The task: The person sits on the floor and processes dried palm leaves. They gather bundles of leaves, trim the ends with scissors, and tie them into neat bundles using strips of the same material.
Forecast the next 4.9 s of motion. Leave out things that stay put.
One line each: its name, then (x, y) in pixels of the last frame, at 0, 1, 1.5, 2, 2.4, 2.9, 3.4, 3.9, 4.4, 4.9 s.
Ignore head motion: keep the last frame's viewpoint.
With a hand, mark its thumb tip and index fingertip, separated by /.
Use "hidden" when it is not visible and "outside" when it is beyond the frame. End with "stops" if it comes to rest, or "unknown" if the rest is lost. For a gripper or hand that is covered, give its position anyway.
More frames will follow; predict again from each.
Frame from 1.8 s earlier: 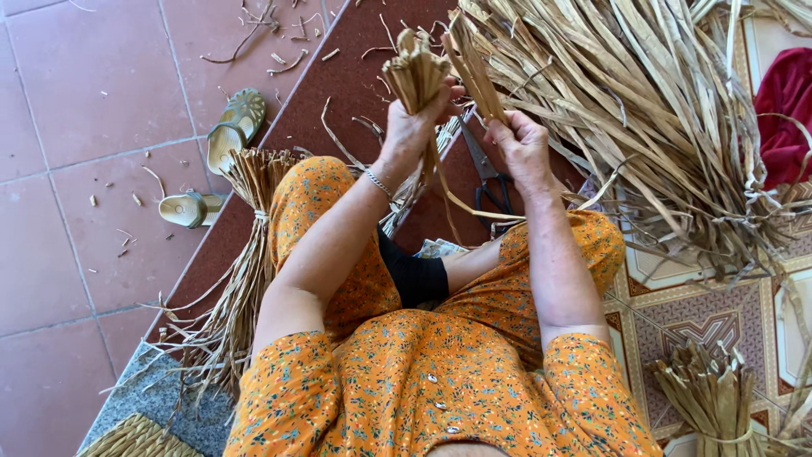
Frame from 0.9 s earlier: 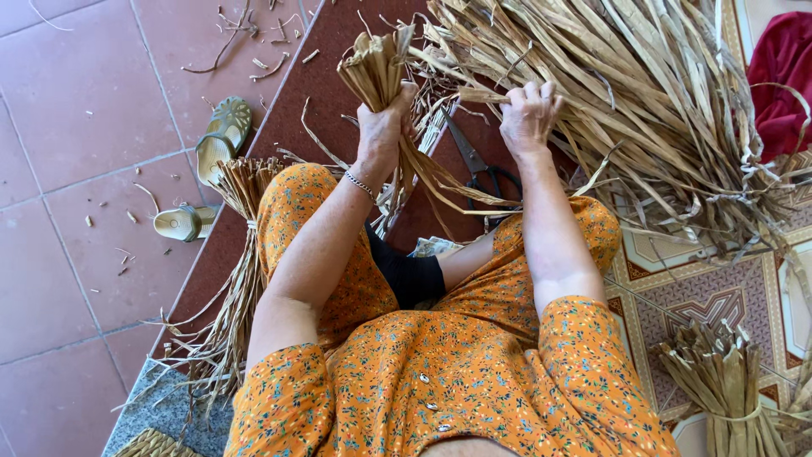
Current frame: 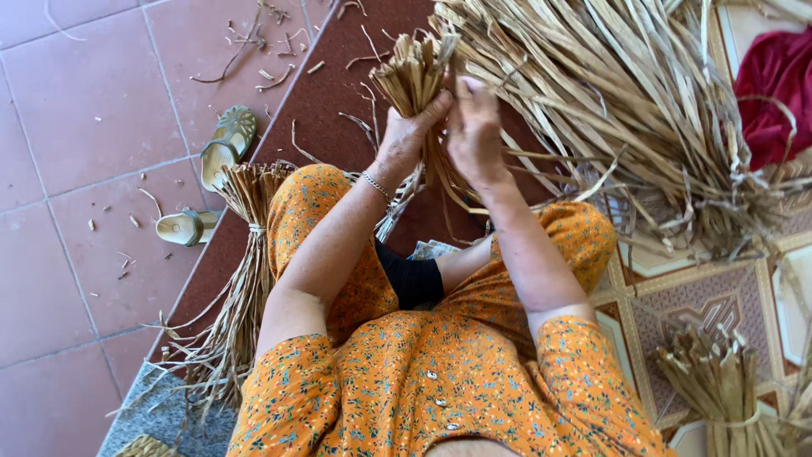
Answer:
untied bundle of dried palm leaves: (429, 133) (235, 38) (271, 66) (305, 93) (318, 127) (375, 106) (389, 94) (357, 91) (353, 76) (352, 95)
large black-handled scissors: (478, 171) (478, 171) (478, 171) (478, 171) (478, 171) (478, 171) (478, 171) (472, 170) (479, 127) (477, 113)
left hand: (444, 97)/(444, 84) outside unknown
right hand: (451, 100)/(451, 77) (605, 180)/(608, 169) unknown

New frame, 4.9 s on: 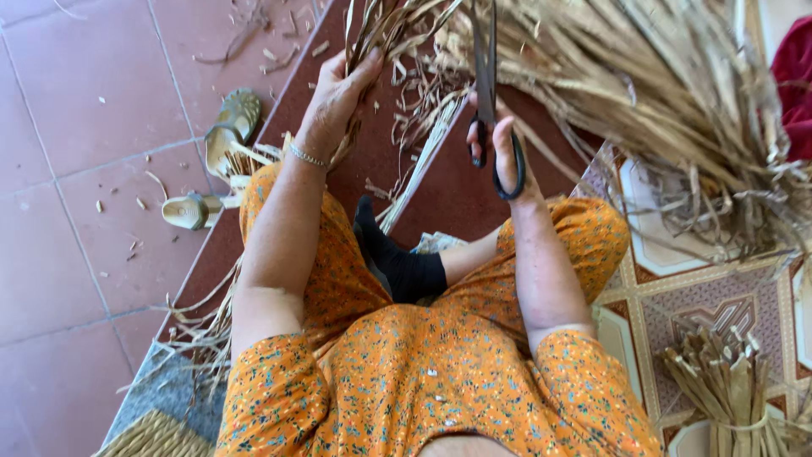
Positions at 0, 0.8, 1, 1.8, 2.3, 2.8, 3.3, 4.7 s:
untied bundle of dried palm leaves: (355, 86) (350, 119) (341, 122) (352, 113) (364, 113) (368, 112) (366, 116) (354, 137)
large black-handled scissors: (487, 108) (493, 111) (503, 106) (505, 108) (503, 122) (503, 118) (500, 119) (437, 149)
left hand: (378, 57)/(375, 76) (388, 88)/(380, 99) (375, 78)/(372, 90) (394, 107)/(391, 99) (402, 118)/(398, 109) (402, 114)/(398, 106) (398, 111)/(391, 111) (400, 117)/(381, 110)
right hand: (511, 127)/(475, 100) (502, 123)/(477, 130) (510, 129)/(484, 118) (481, 137)/(512, 98) (488, 130)/(496, 114) (517, 138)/(492, 110) (515, 138)/(489, 112) (425, 172)/(443, 143)

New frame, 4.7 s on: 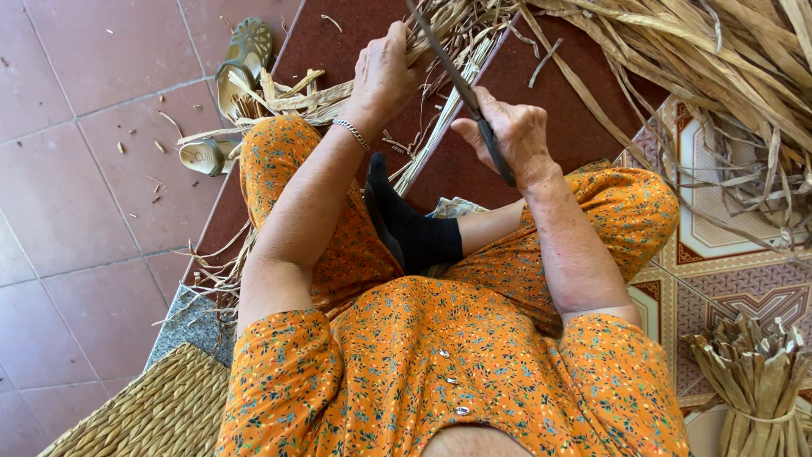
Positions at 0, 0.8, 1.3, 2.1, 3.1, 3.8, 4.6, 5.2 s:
untied bundle of dried palm leaves: (374, 79) (386, 53) (395, 72) (395, 70) (401, 56) (357, 43) (355, 40) (370, 40)
large black-handled scissors: (469, 99) (531, 68) (515, 62) (511, 65) (544, 54) (492, 70) (473, 85) (508, 78)
left hand: (428, 55)/(406, 45) (417, 18)/(420, 3) (439, 44)/(438, 30) (445, 49)/(444, 35) (443, 48)/(433, 22) outside/(391, 7) outside outside/(403, 21)
right hand: (453, 125)/(477, 89) (522, 102)/(520, 63) (518, 82)/(501, 66) (523, 88)/(496, 74) (561, 75)/(518, 65) (467, 109)/(507, 53) (462, 106)/(482, 104) (489, 104)/(504, 63)

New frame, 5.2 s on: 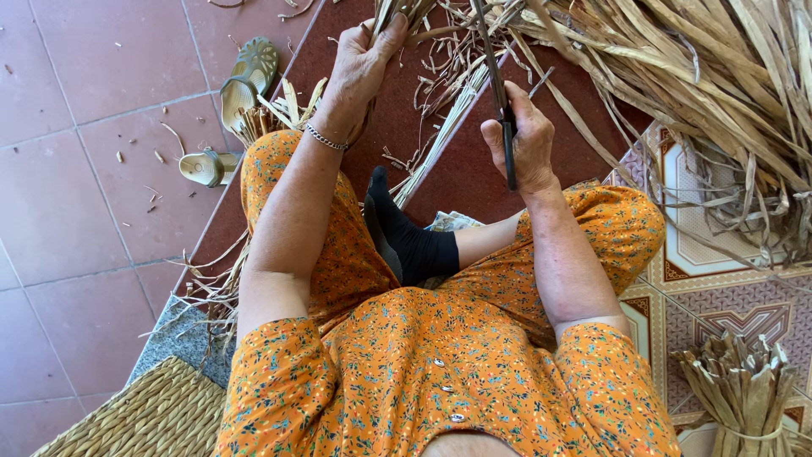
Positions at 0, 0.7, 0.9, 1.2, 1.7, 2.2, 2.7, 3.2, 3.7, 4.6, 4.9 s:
untied bundle of dried palm leaves: (374, 63) (376, 66) (368, 62) (362, 67) (365, 64) (382, 62) (362, 50) (357, 45) (352, 41) (443, 58) (452, 58)
large black-handled scissors: (502, 102) (507, 92) (508, 95) (499, 101) (537, 92) (499, 96) (520, 103) (532, 122) (558, 116) stops
tied bundle of dried palm leaves: (233, 273) (233, 273) (233, 273) (233, 273) (233, 273) (233, 273) (233, 273) (233, 273) (233, 273) (233, 273) (244, 240)
left hand: (396, 24)/(405, 47) (397, 23)/(403, 48) (386, 14)/(395, 39) (370, 7)/(391, 32) (383, 14)/(398, 45) (413, 33)/(423, 58) (396, 21)/(391, 20) unknown
right hand: (485, 125)/(499, 88) (498, 117)/(500, 95) (505, 120)/(493, 110) (483, 125)/(502, 97) (518, 131)/(526, 84) (485, 125)/(509, 86) (495, 116)/(516, 94) (541, 153)/(547, 120) (529, 143)/(554, 91) (443, 99)/(448, 92) (450, 109)/(457, 103)

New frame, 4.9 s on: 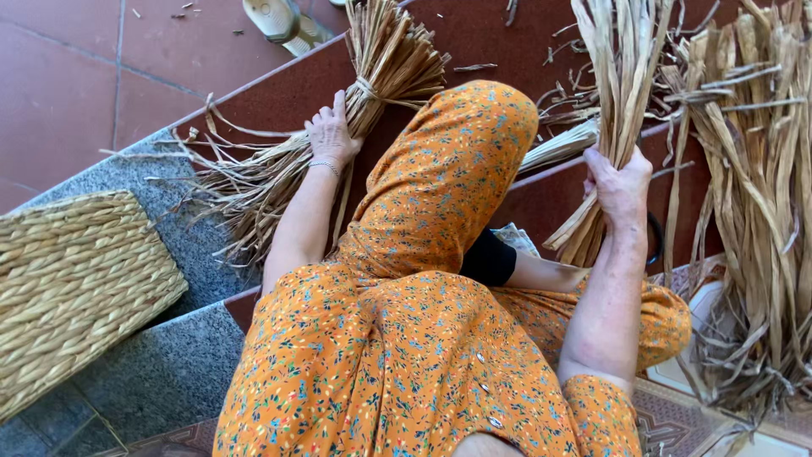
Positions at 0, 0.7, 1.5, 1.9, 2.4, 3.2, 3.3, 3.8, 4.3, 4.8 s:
untied bundle of dried palm leaves: (619, 108) (609, 57) (423, 71) (420, 77) (514, 63) stops
tied bundle of dried palm leaves: (332, 133) (239, 136) stops
handful of dried palm leaf strips: hidden hidden hidden hidden (699, 189) (643, 176) (644, 174) (649, 175) (693, 171) (649, 179)
left hand: (361, 144)/(336, 87) (308, 91)/(273, 20) (381, 86)/(384, 78) (378, 94)/(373, 89) (468, 47)/(471, 11) (701, 118)/(695, 132) (701, 126)/(693, 140) (712, 140)/(709, 145) (747, 81)/(758, 92) (718, 128)/(702, 120)
right hand: (588, 151)/(595, 150) (617, 63)/(621, 66) unknown

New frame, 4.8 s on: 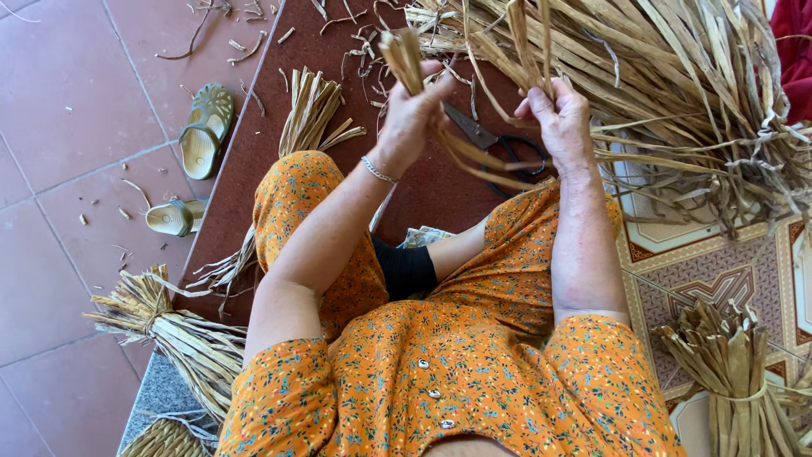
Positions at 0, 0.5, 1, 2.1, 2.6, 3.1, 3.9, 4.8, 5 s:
handful of dried palm leaf strips: (447, 137) (462, 143) (455, 128) (452, 138) (453, 147) (457, 135) (454, 124) (452, 125) (457, 131)
left hand: (443, 74)/(438, 72) (468, 99)/(467, 84) (434, 80)/(445, 80) (430, 82)/(439, 80) (433, 86)/(438, 83) (437, 74)/(442, 63) (425, 69)/(430, 68) (428, 72)/(428, 57) (444, 81)/(441, 72)
right hand: (528, 89)/(523, 93) (476, 118)/(472, 110) (494, 138)/(485, 122) (480, 132)/(473, 127) (527, 53)/(543, 39) (534, 66)/(525, 70) (477, 105)/(480, 89) (473, 103)/(479, 95) (467, 108)/(472, 97)

